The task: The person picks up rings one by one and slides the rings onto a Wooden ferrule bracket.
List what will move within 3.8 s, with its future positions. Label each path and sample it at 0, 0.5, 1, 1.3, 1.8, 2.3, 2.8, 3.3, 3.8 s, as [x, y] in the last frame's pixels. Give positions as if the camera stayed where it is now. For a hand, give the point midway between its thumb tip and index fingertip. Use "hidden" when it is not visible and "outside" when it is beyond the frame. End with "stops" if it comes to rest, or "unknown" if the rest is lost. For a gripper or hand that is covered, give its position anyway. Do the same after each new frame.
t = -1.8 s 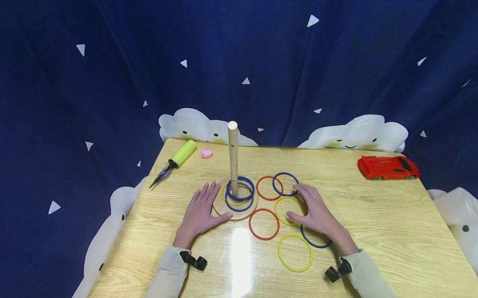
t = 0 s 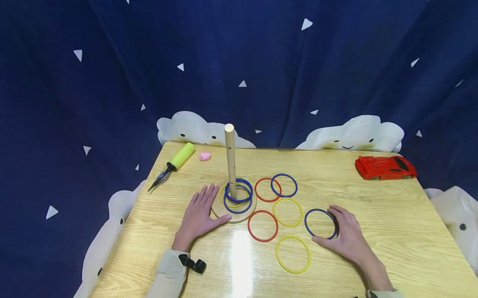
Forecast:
blue plastic ring: [320, 224] [322, 223] [322, 224] [321, 224] [317, 217] [308, 198] [294, 175] [278, 147] [244, 130]
right hand: [322, 224] [323, 224] [323, 225] [323, 224] [319, 216] [310, 197] [297, 175] [281, 147] [247, 132]

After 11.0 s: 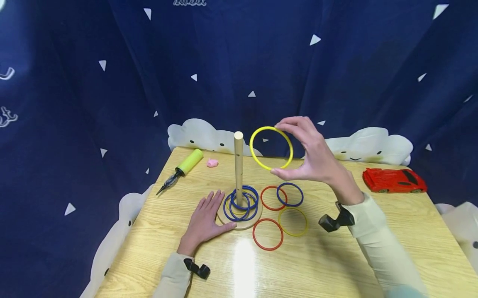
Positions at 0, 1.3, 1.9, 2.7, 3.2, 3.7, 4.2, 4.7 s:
yellow plastic ring: [271, 148] [246, 156] [246, 180] [240, 195] stops
right hand: [275, 149] [252, 157] [249, 180] [243, 195] [242, 194] [260, 193] [283, 194] [299, 195]

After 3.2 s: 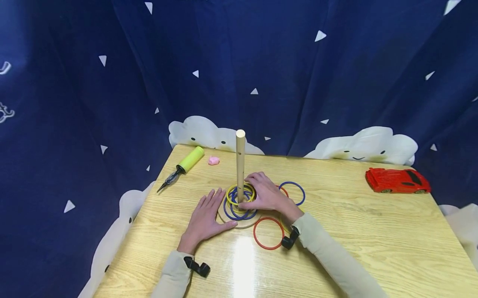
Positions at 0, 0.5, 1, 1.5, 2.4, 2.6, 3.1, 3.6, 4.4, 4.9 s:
right hand: [243, 193] [261, 192] [285, 193] [301, 195] [296, 196] [296, 197] [297, 197] [296, 198] [299, 194] [299, 192]

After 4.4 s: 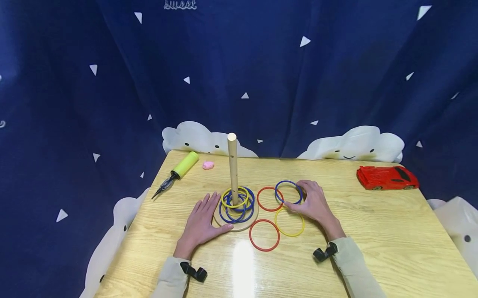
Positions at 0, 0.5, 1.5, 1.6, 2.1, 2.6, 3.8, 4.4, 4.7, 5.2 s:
blue plastic ring: [289, 193] [289, 191] [279, 164] [276, 160] [265, 141] [241, 146] [242, 200] stops
right hand: [293, 195] [292, 192] [285, 167] [282, 163] [272, 143] [249, 147] [246, 200] [255, 205] [267, 206] [283, 214]

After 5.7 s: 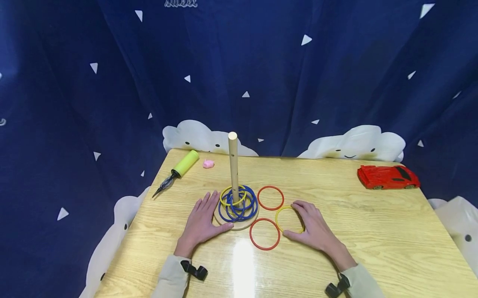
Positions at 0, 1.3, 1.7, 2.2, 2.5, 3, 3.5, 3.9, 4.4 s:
yellow plastic ring: [290, 220] [291, 223] [291, 220] [289, 199] [288, 182] [283, 148] [259, 135] [245, 139] [240, 165]
right hand: [290, 217] [293, 222] [293, 219] [292, 200] [293, 183] [287, 149] [264, 137] [250, 141] [244, 165]

